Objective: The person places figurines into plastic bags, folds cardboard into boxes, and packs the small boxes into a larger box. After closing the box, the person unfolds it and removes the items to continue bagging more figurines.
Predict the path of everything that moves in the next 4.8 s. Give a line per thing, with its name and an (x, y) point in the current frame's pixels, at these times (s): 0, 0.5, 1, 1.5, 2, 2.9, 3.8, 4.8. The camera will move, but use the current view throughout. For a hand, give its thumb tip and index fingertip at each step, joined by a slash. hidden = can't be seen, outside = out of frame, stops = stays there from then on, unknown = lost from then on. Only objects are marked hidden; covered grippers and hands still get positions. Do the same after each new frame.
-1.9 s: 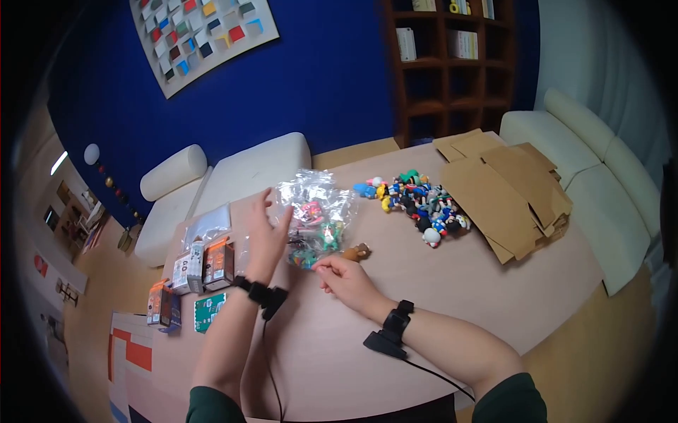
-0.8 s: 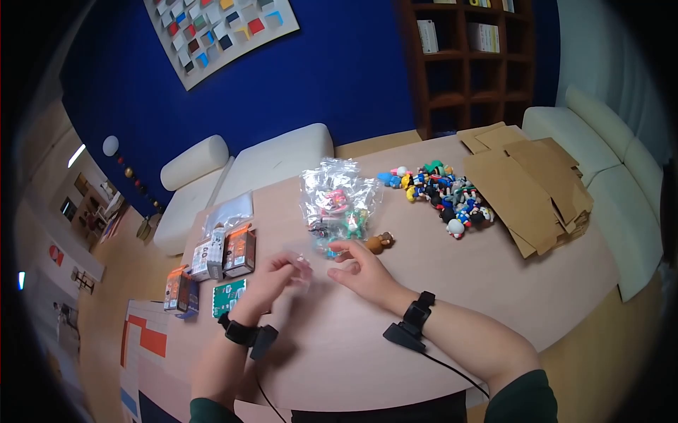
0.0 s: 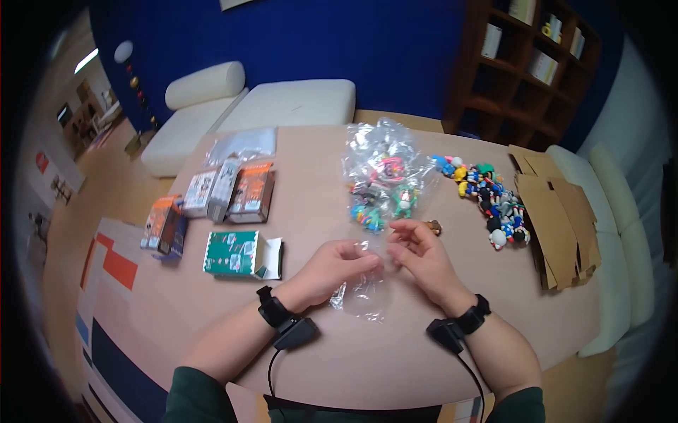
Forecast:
clear plastic zip bag: (364, 281) (390, 257) (380, 272) (372, 260) (375, 249) (384, 287) (385, 266) (379, 275)
brown animal figurine: (433, 227) (433, 227) (433, 227) (422, 231) (432, 234) (410, 278) hidden (388, 294)
left hand: (374, 260)/(380, 261) (383, 276)/(391, 262) (379, 285)/(390, 236) (379, 277)/(387, 254) (374, 262)/(379, 243) (383, 284)/(410, 271) (366, 249)/(388, 253) (372, 251)/(371, 250)
right hand: (391, 249)/(391, 228) (409, 251)/(409, 241) (407, 300)/(395, 270) (417, 250)/(412, 225) (423, 248)/(425, 230) (409, 281)/(409, 263) (395, 243)/(394, 239) (392, 242)/(389, 240)

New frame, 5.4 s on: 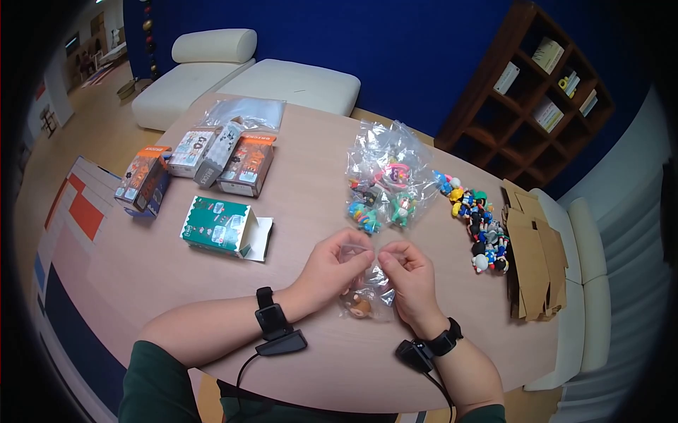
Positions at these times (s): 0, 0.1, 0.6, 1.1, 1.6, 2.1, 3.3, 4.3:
clear plastic zip bag: (368, 286) (368, 286) (370, 288) (376, 290) (381, 293) (380, 295) (381, 295) (398, 272)
brown animal figurine: (359, 307) (360, 307) (361, 310) (368, 312) (371, 315) (370, 314) (370, 314) (379, 291)
left hand: (372, 254)/(369, 250) (373, 256)/(370, 252) (373, 254)/(371, 253) (372, 253)/(371, 253) (372, 254)/(368, 251) (369, 253)/(368, 252) (373, 256)/(372, 255) (380, 291)/(377, 239)
right hand: (382, 255)/(380, 249) (381, 256)/(379, 250) (381, 257)/(378, 251) (381, 257)/(377, 257) (387, 257)/(385, 258) (381, 260)/(379, 258) (386, 259)/(383, 257) (416, 243)/(412, 238)

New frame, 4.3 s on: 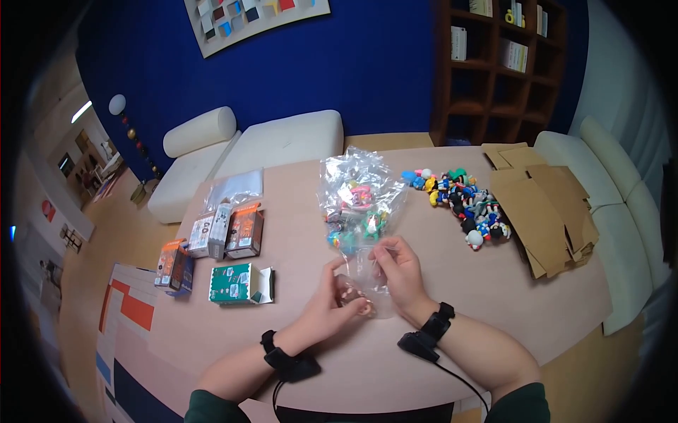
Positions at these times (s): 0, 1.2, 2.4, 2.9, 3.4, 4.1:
clear plastic zip bag: (363, 279) (319, 197) (311, 204) stops
brown animal figurine: (355, 299) (312, 209) stops
small green carton: (234, 284) (234, 284) (243, 285) (305, 265) (324, 267) (328, 275)
bagged green figurine: (374, 224) (369, 225) (319, 199) stops
bagged pink figurine: (360, 195) (362, 201) (306, 189) stops
left hand: (362, 299)/(347, 257) (369, 234)/(369, 211) (251, 303)/(248, 266) (317, 289)/(285, 233) (320, 276)/(301, 245) (307, 285)/(303, 246)
right hand: (377, 249)/(375, 245) (390, 241)/(379, 245) (372, 249)/(366, 252) (352, 275)/(353, 248) (345, 299)/(339, 254) (349, 294)/(339, 255)

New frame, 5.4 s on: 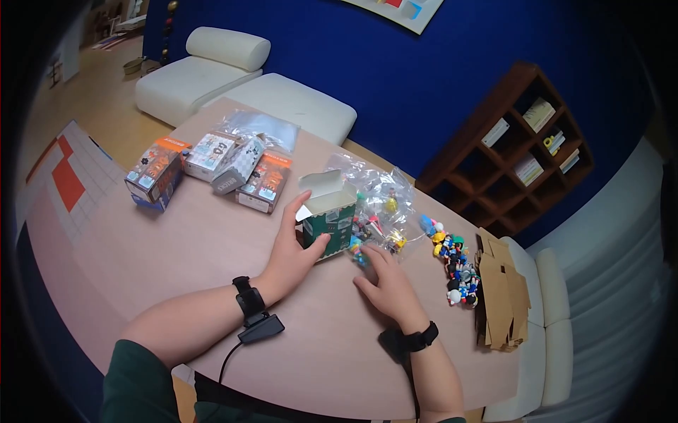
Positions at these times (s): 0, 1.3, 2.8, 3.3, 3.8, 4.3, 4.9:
small green carton: (327, 224) (340, 231) (371, 305) (373, 304) (362, 291) (344, 238) (348, 243)
bagged blue figurine: (358, 254) (379, 285) (393, 290) (380, 298) hidden hidden hidden
bagged yellow figurine: (395, 242) (395, 242) (395, 242) (395, 242) (395, 242) (395, 238) (384, 284)
left hand: (324, 238)/(307, 192) (335, 246)/(317, 198) (360, 322)/(386, 272) (362, 318)/(383, 266) (358, 309)/(373, 255) (338, 257)/(322, 200) (341, 259)/(327, 203)
right hand: (361, 274)/(370, 246) (376, 299)/(389, 285) (400, 308)/(411, 277) (380, 330)/(386, 296) (364, 320)/(370, 276) (391, 274)/(401, 247) (384, 295)/(389, 268)

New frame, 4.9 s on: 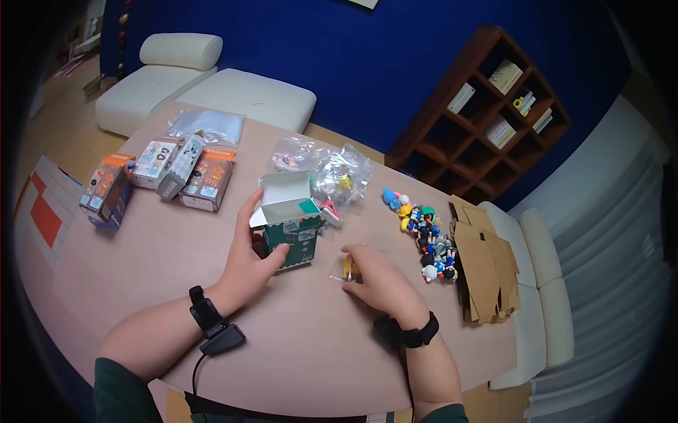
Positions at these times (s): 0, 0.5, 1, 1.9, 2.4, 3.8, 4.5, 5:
small green carton: (290, 232) (288, 232) (289, 233) (304, 248) (325, 293) (322, 290) (330, 289) (332, 288)
bagged yellow figurine: (349, 269) (351, 270) (361, 272) (379, 249) (337, 278) (327, 289) hidden hidden
left hand: (286, 249)/(262, 191) (285, 249)/(261, 192) (284, 248)/(260, 191) (295, 263)/(280, 201) (312, 305)/(323, 246) (316, 309)/(325, 247) (311, 296)/(318, 251) (312, 301)/(328, 269)
right hand: (345, 282)/(346, 252) (356, 258)/(356, 248) (377, 254)/(380, 248) (383, 259)/(383, 237) (357, 287)/(354, 256) (344, 314)/(344, 295) (370, 282)/(368, 263) (373, 263)/(377, 246)

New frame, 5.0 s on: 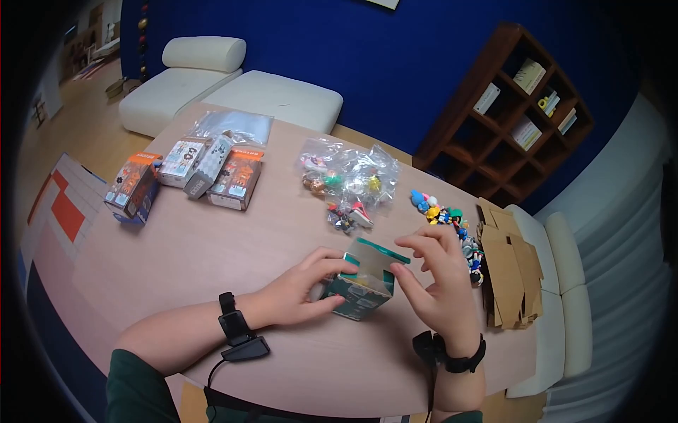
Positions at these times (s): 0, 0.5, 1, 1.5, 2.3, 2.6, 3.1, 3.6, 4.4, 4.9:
small green carton: (359, 289) (361, 289) (357, 289) (356, 289) (350, 274) (336, 261) (373, 245) (427, 244) stops
left hand: (338, 301)/(355, 269) (340, 304)/(340, 254) (339, 304)/(343, 258) (341, 305)/(343, 254) (337, 285)/(340, 246) (316, 247)/(307, 214) (332, 270)/(337, 245) (328, 260)/(338, 253) (327, 260)/(336, 255) (250, 167)/(243, 129)
right hand: (401, 264)/(406, 247) (387, 282)/(390, 268) (382, 279)/(382, 260) (373, 287)/(374, 270) (385, 269)/(384, 249) (358, 267)/(369, 235) (386, 247)/(397, 217) (427, 244)/(440, 224) (373, 275)/(387, 248) (355, 296)/(373, 270)

